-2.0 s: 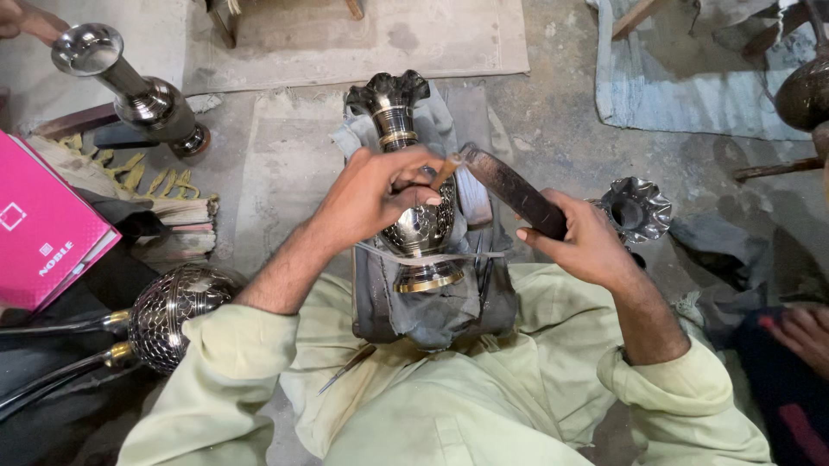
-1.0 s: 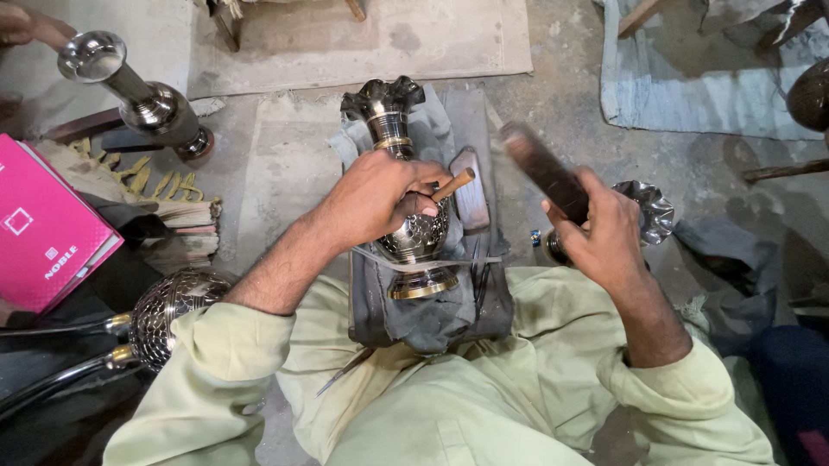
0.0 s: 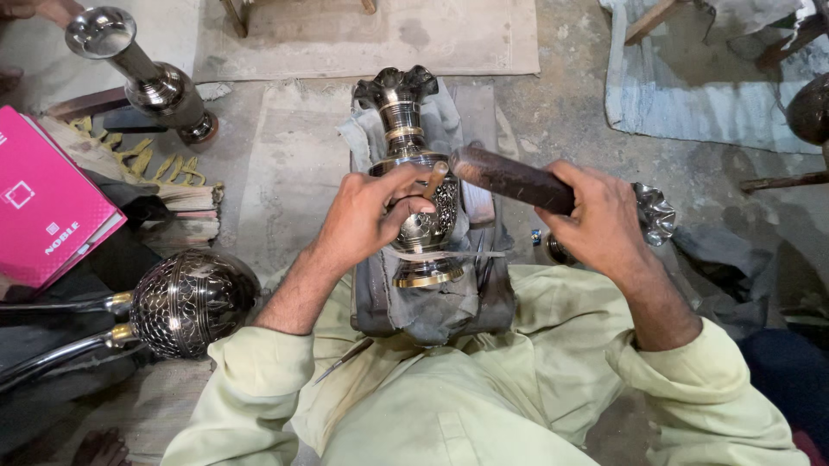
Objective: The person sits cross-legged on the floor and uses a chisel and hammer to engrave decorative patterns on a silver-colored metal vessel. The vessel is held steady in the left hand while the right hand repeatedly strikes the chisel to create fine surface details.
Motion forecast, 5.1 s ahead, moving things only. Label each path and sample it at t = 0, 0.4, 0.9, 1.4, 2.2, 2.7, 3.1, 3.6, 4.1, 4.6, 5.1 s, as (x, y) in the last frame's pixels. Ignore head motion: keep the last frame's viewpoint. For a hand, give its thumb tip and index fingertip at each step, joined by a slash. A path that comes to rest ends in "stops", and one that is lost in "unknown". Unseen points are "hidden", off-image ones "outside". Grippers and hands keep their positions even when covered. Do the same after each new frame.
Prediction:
dark wooden mallet stick: (544, 189) (561, 167) (575, 147) (580, 151) (598, 157) (586, 160) (574, 154) (558, 176) (557, 147) (555, 136) (580, 120)
small wooden-handled chisel: (433, 184) (435, 186) (438, 186) (442, 189) (445, 195) (441, 185) (443, 184) (426, 189) (431, 186) (433, 189) (432, 194)
right hand: (540, 208)/(545, 184) (565, 174)/(560, 144) (552, 162)/(577, 143) (566, 164)/(577, 142) (568, 173)/(595, 154) (570, 175)/(593, 153) (578, 176)/(576, 140) (546, 204)/(563, 185) (563, 156)/(557, 131) (559, 151)/(562, 127) (541, 140)/(570, 128)

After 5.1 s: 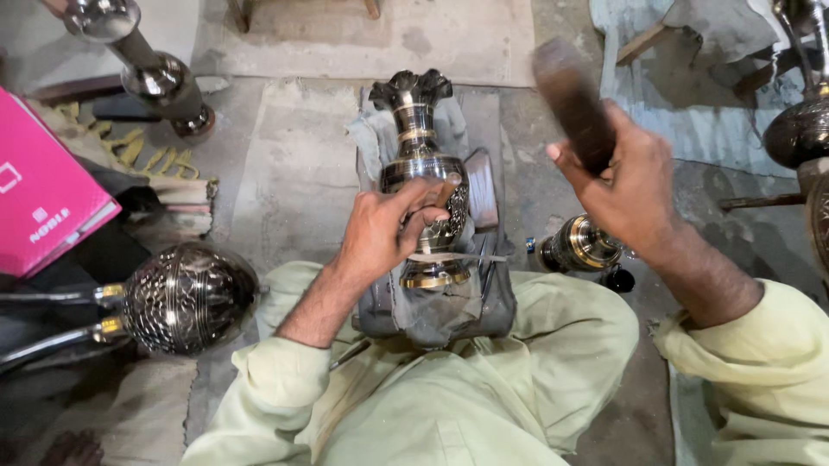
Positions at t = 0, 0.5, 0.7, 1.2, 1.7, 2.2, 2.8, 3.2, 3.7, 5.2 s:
dark wooden mallet stick: (589, 132) (583, 158) (593, 162) (589, 144) (558, 176) (562, 157) (572, 140) (578, 137) (592, 152) (555, 191)
small wooden-handled chisel: (440, 197) (445, 194) (445, 194) (445, 186) (436, 203) (427, 205) (434, 205) (436, 206) (433, 207) (421, 206)
left hand: (434, 211)/(440, 177) (438, 215)/(442, 186) (427, 213)/(442, 183) (446, 207)/(442, 175) (440, 217)/(433, 191) (440, 216)/(427, 202) (440, 218)/(435, 192) (436, 220)/(434, 195) (436, 221)/(434, 200) (430, 217)/(419, 195)
right hand: (551, 149)/(579, 139) (581, 167)/(577, 146) (589, 174)/(583, 146) (586, 152)/(576, 124) (554, 199)/(557, 175) (567, 162)/(555, 140) (570, 154)/(563, 131) (565, 153)/(570, 120) (588, 169)/(573, 137) (551, 204)/(550, 180)

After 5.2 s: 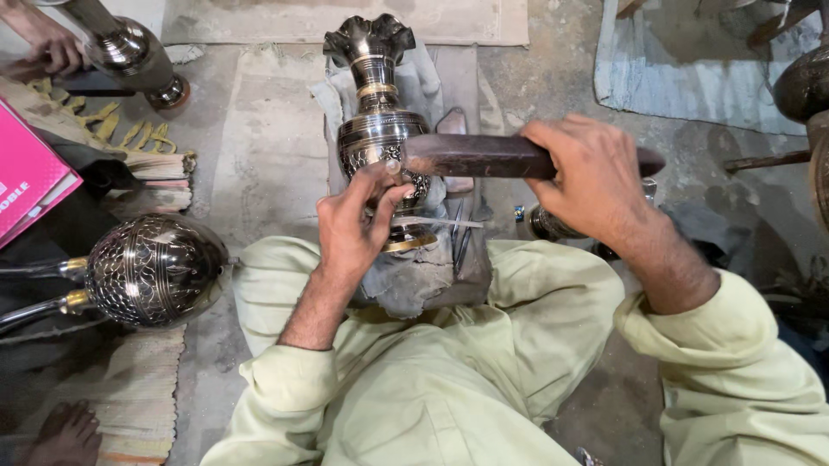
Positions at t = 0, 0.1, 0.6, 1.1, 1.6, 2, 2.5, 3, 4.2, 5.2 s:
dark wooden mallet stick: (531, 157) (531, 141) (530, 106) (551, 98) (529, 103) (549, 105) (544, 94) (539, 89) (551, 110) (559, 101)
right hand: (528, 171)/(526, 145) (531, 158)/(526, 130) (531, 116)/(520, 94) (537, 114)/(524, 93) (527, 117)/(526, 96) (543, 117)/(531, 96) (550, 105)/(546, 81) (539, 111)/(524, 75) (540, 115)/(525, 95) (546, 112)/(532, 93)

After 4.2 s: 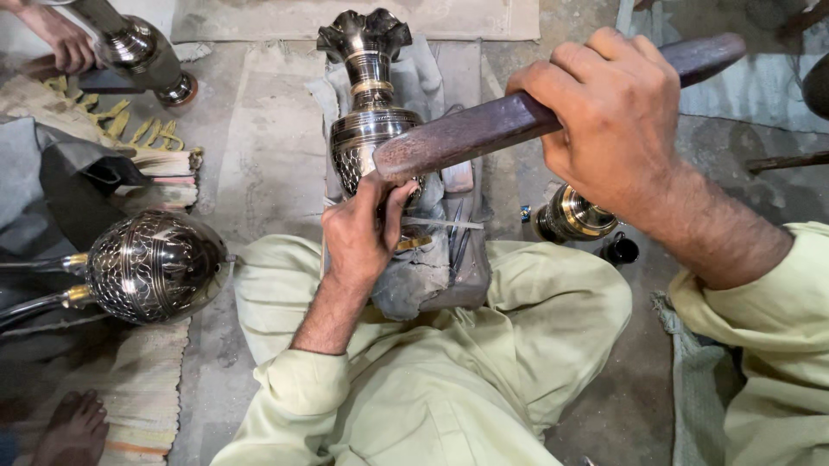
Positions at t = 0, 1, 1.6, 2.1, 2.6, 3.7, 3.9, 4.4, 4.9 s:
dark wooden mallet stick: (554, 106) (564, 96) (556, 88) (518, 165) (438, 255) (522, 144) (489, 110) (487, 36) (547, 27)
small wooden-handled chisel: (389, 185) (395, 179) (391, 176) (316, 177) (328, 179) (368, 153) (374, 156) stops
left hand: (407, 187)/(385, 182) (411, 186)/(393, 175) (403, 187)/(387, 164) (345, 182)/(320, 173) (350, 180)/(330, 169) (390, 166)/(361, 143) (393, 162)/(367, 153) (394, 164)/(365, 145) (400, 166)/(373, 148)
right hand: (543, 111)/(526, 91) (550, 108)/(535, 89) (551, 100)/(538, 74) (519, 192)/(508, 166) (441, 261)/(437, 235) (510, 177)/(519, 139) (485, 131)/(466, 80) (486, 75)/(443, 20) (505, 53)/(470, 36)

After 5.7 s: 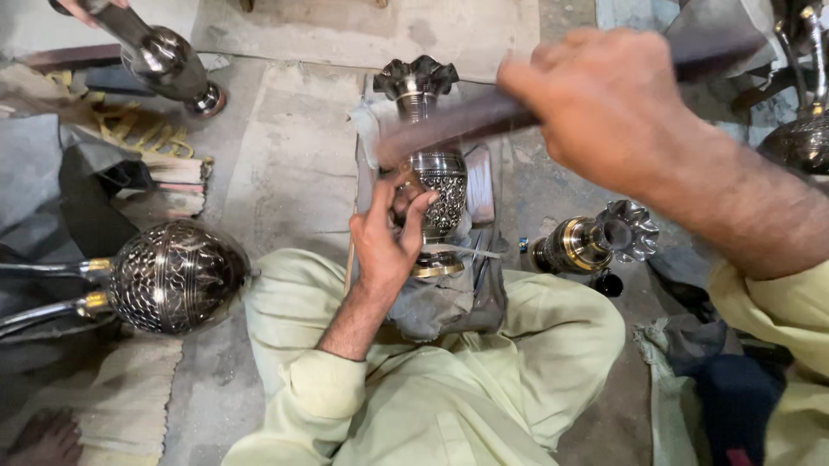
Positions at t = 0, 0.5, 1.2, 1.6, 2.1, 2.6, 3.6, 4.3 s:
dark wooden mallet stick: (567, 95) (573, 84) (572, 93) (584, 101) (573, 107) (573, 99) (572, 138) (565, 140)
small wooden-handled chisel: (411, 183) (416, 177) (419, 181) (422, 174) (426, 177) (431, 178) (432, 186) (437, 185)
left hand: (427, 196)/(406, 172) (433, 189)/(410, 161) (434, 188)/(413, 158) (434, 197)/(420, 170) (433, 194)/(422, 162) (434, 194)/(428, 156) (417, 204)/(429, 172) (426, 203)/(436, 166)
right hand: (542, 110)/(515, 82) (548, 111)/(526, 72) (562, 122)/(550, 80) (565, 117)/(546, 89) (564, 131)/(551, 92) (556, 123)/(576, 94) (566, 148)/(562, 128) (566, 157)/(567, 132)

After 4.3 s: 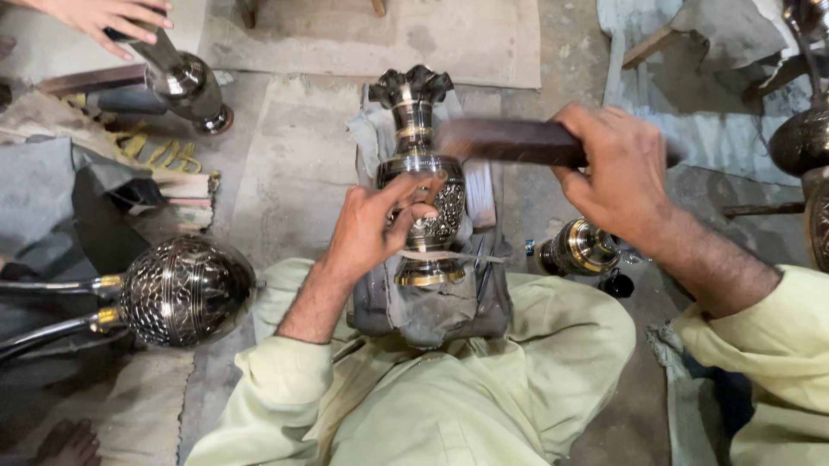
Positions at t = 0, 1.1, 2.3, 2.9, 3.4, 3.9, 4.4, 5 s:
dark wooden mallet stick: (560, 144) (569, 168) (555, 156) (544, 222) (510, 269) (482, 264) (540, 230) (578, 172)
small wooden-handled chisel: (433, 190) (441, 193) (427, 187) (379, 175) (422, 171) (452, 177) stops
left hand: (423, 208)/(432, 172) (412, 209)/(439, 183) (425, 206)/(422, 171) (395, 195)/(384, 168) (424, 195)/(426, 164) (444, 198)/(457, 161) (455, 200)/(461, 161) (452, 203)/(453, 167)
right hand: (561, 160)/(561, 135) (567, 180)/(566, 154) (555, 179)/(547, 130) (526, 249)/(538, 228) (476, 294)/(491, 272) (470, 273)/(491, 257) (516, 243)/(522, 223) (572, 188)/(574, 157)

